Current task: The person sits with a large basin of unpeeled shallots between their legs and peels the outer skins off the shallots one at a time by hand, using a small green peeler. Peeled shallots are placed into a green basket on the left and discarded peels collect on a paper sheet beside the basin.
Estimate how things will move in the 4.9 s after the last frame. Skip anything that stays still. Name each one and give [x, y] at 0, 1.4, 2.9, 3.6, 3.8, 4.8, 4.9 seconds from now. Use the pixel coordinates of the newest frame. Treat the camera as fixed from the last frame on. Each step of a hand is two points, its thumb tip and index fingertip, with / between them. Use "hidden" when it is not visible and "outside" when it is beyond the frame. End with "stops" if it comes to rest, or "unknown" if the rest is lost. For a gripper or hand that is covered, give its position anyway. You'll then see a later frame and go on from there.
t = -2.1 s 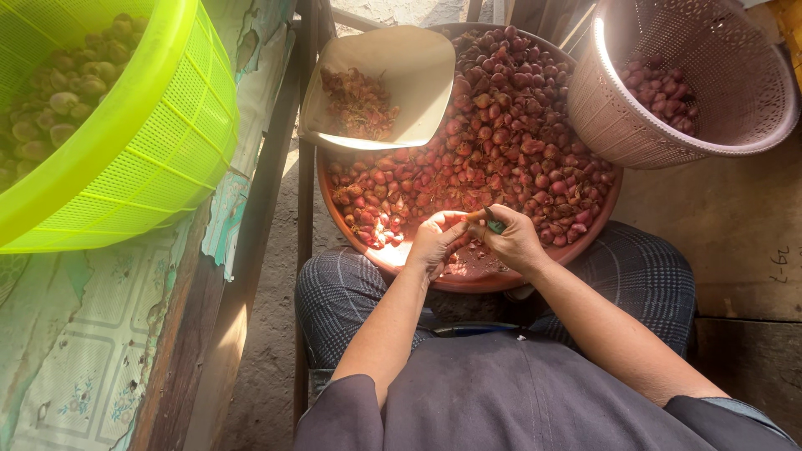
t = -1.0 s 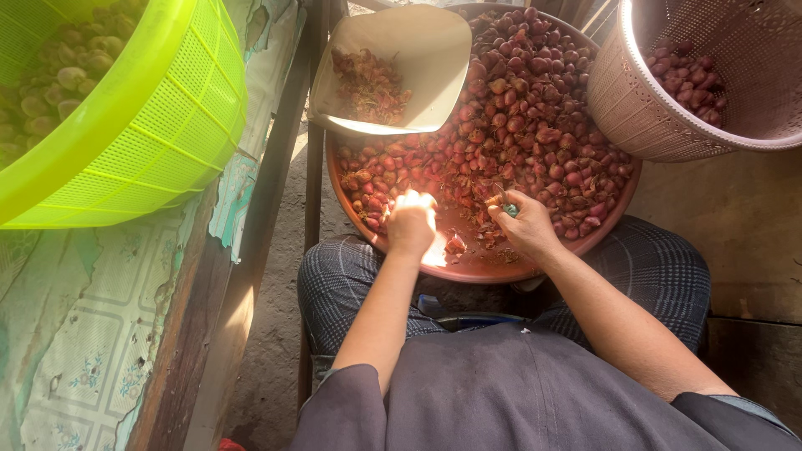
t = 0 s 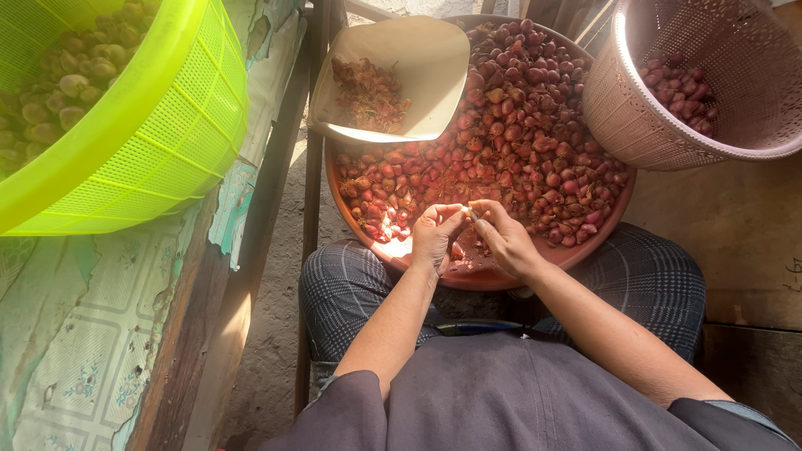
small green-handled knife: [475, 215] hidden [477, 213] [493, 202] [517, 201] [507, 211] [506, 212]
left hand: [461, 213]/[457, 206] [393, 178]/[383, 171] [462, 208]/[470, 203] [475, 219]/[475, 205] [473, 216]/[471, 198] [475, 212]/[471, 205] [472, 213]/[468, 207]
right hand: [477, 222]/[472, 206] [482, 213]/[471, 210] [485, 222]/[477, 202] [498, 205]/[491, 200] [501, 212]/[498, 199] [492, 208]/[485, 195] [487, 214]/[489, 192]

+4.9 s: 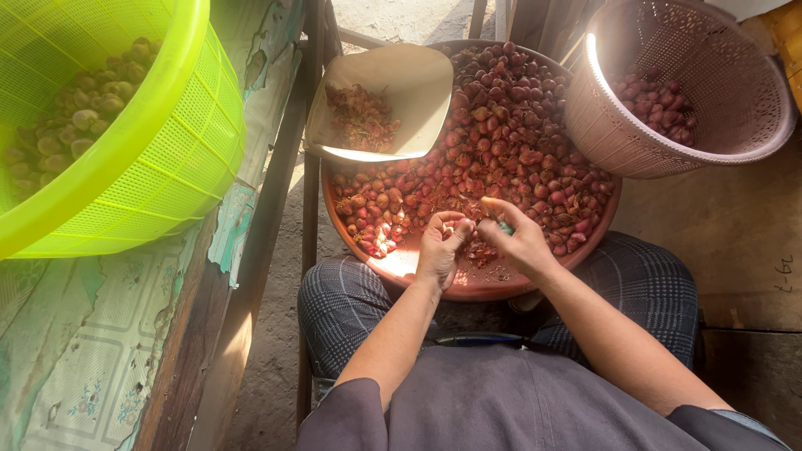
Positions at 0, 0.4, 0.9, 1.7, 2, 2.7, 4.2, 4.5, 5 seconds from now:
small green-handled knife: [501, 225] [491, 230] [502, 224] [564, 178] [488, 228] [482, 228] hidden [487, 233] [479, 239]
left hand: [468, 227]/[464, 222] [445, 216]/[457, 223] [472, 218]/[475, 186] [449, 250]/[448, 248] [467, 230]/[465, 225] [463, 222]/[460, 217] [433, 234]/[435, 228] [451, 229]/[448, 227] [464, 234]/[456, 231]
right hand: [482, 228]/[484, 206] [472, 237]/[468, 231] [483, 228]/[479, 222] [553, 168]/[544, 153] [469, 239]/[471, 233] [480, 232]/[472, 217] [488, 225]/[480, 216] [468, 242]/[467, 226] [469, 242]/[472, 238]

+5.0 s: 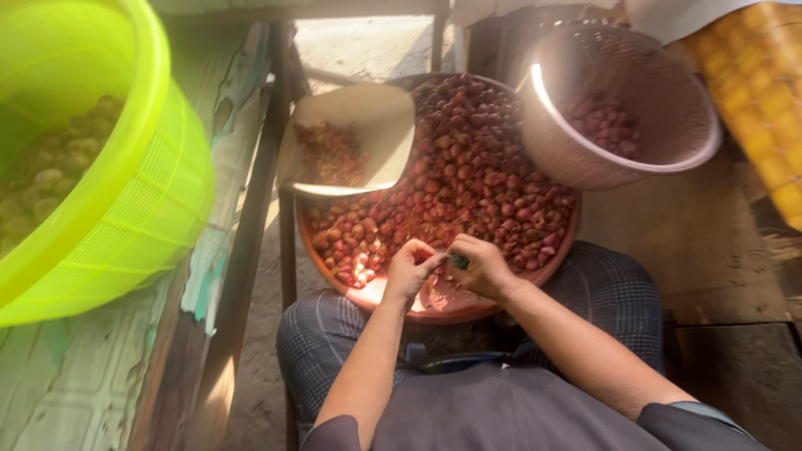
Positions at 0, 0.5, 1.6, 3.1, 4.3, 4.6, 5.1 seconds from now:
small green-handled knife: [457, 259] [476, 250] [470, 236] [474, 244] [460, 247] [471, 218] [487, 173]
small red shallot: [442, 256] [459, 237] [449, 251] [454, 252] [441, 246] [443, 248] [435, 254]
left hand: [443, 255]/[436, 253] [430, 226]/[450, 224] [448, 252]/[445, 244] [448, 249]/[454, 244] [442, 250]/[438, 239] [448, 251]/[439, 244] [436, 246]/[436, 239]
right hand: [448, 263]/[451, 259] [466, 237]/[454, 236] [452, 245]/[450, 244] [454, 252]/[451, 241] [462, 250]/[449, 239] [463, 253]/[450, 244] [485, 181]/[483, 164]

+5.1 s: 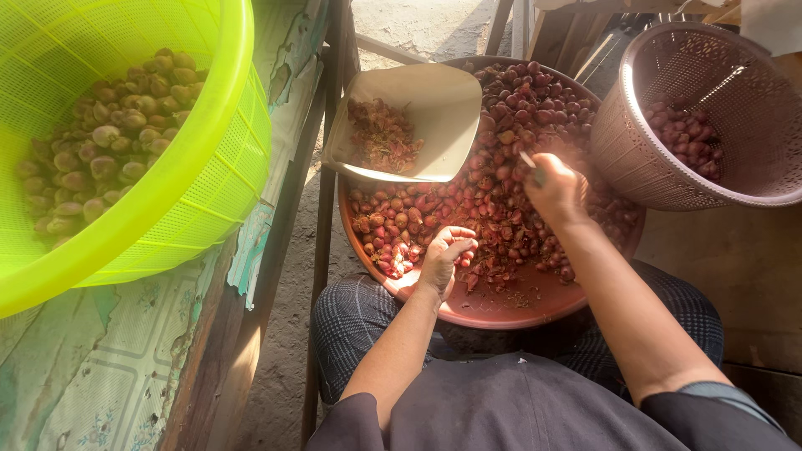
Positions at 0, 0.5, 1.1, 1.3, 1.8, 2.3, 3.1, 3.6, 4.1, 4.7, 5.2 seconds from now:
small green-handled knife: [533, 170] [529, 218] [507, 243] [506, 245] [498, 243] [503, 247] [529, 248] [728, 130] [541, 222] [508, 228] [491, 243]
small red shallot: hidden [502, 237] [489, 235] [489, 238] [494, 248] [480, 247] [506, 242] [695, 121] hidden hidden hidden
purple-red shallot: hidden hidden hidden hidden hidden hidden hidden hidden [478, 197] [484, 235] [477, 236]
left hand: [469, 240]/[470, 232] [495, 241]/[501, 227] [488, 241]/[482, 231] [487, 241]/[481, 233] [498, 255]/[490, 248] [469, 243]/[476, 239] [494, 236]/[496, 222] [467, 185]/[471, 164] [481, 196]/[476, 187] [479, 237]/[476, 228] [477, 238]/[471, 228]
right hand: [529, 179]/[530, 161] [511, 226]/[511, 215] [505, 249]/[497, 228] [501, 248]/[494, 232] [503, 243]/[499, 236] [482, 248]/[488, 247] [516, 240]/[503, 229] [677, 130]/[700, 93] [516, 225]/[519, 190] [489, 233]/[485, 229] [489, 246]/[484, 226]

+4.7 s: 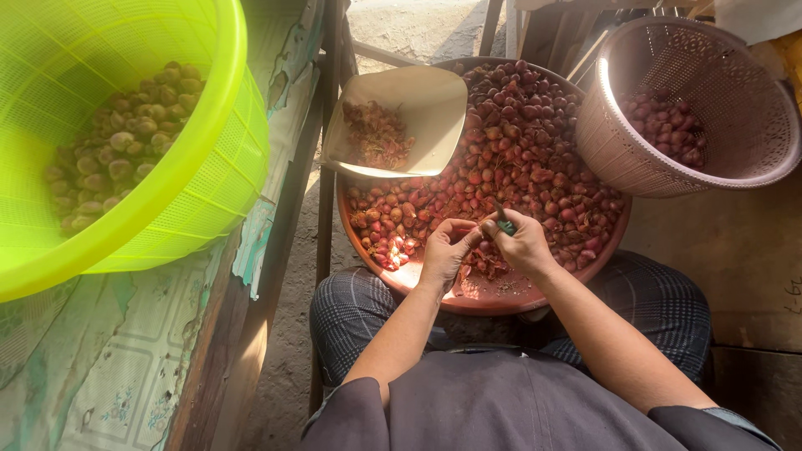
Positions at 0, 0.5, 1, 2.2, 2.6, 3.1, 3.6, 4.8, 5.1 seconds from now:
small green-handled knife: [504, 222] [487, 236] hidden hidden hidden hidden hidden hidden [489, 239]
purple-red shallot: [481, 229] [473, 229] [476, 233] [475, 235] [469, 234] [465, 236] hidden hidden hidden
left hand: [476, 231]/[474, 223] [474, 232]/[468, 222] [478, 238]/[474, 229] [475, 243]/[469, 228] [475, 243]/[463, 222] [474, 246]/[460, 222] [450, 243]/[452, 237] [476, 239]/[474, 231] [475, 237]/[470, 233]
right hand: [486, 226]/[482, 223] [485, 239]/[480, 220] [493, 232]/[483, 226] [497, 238]/[483, 223] [495, 237]/[483, 224] [489, 246]/[477, 231] [503, 237]/[502, 220] [500, 231]/[493, 212] [485, 244]/[481, 228]

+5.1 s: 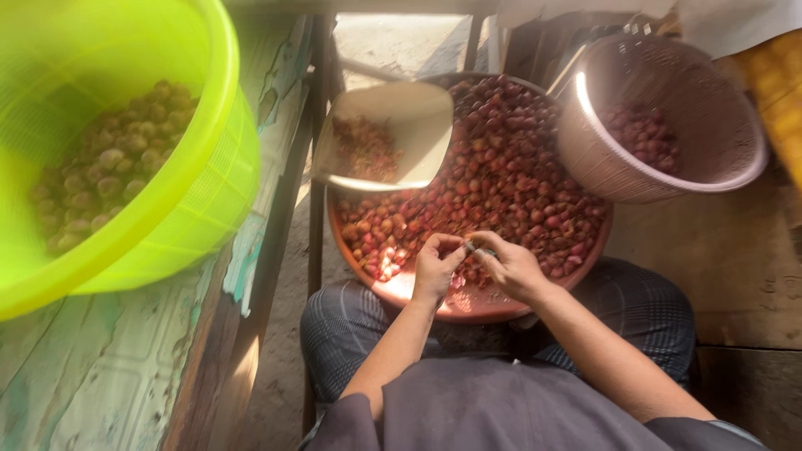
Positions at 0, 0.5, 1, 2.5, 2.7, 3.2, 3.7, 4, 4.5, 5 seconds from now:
small green-handled knife: [479, 248] [478, 247] [501, 243] [513, 247] [635, 168] [498, 258] [472, 257] [485, 252] [471, 247] hidden
small red shallot: [465, 246] [467, 246] [467, 253] [489, 248] hidden hidden hidden hidden hidden hidden
small red shallot: hidden hidden hidden hidden hidden hidden [447, 261] [465, 252] [463, 245] [477, 251]
left hand: [465, 247]/[460, 243] [469, 248]/[462, 245] [481, 257]/[475, 239] [440, 220]/[466, 215] [456, 235]/[456, 231] [437, 266]/[439, 263] [448, 259]/[447, 254] [466, 250]/[468, 248] [463, 247]/[459, 242] [473, 254]/[470, 250]
right hand: [475, 253]/[471, 237] [479, 249]/[474, 243] [484, 245]/[485, 238] [497, 239]/[483, 227] [603, 171]/[593, 174] [492, 258]/[481, 250] [468, 264]/[471, 251] [473, 260]/[471, 251] [479, 255]/[470, 239] [482, 247]/[474, 242]

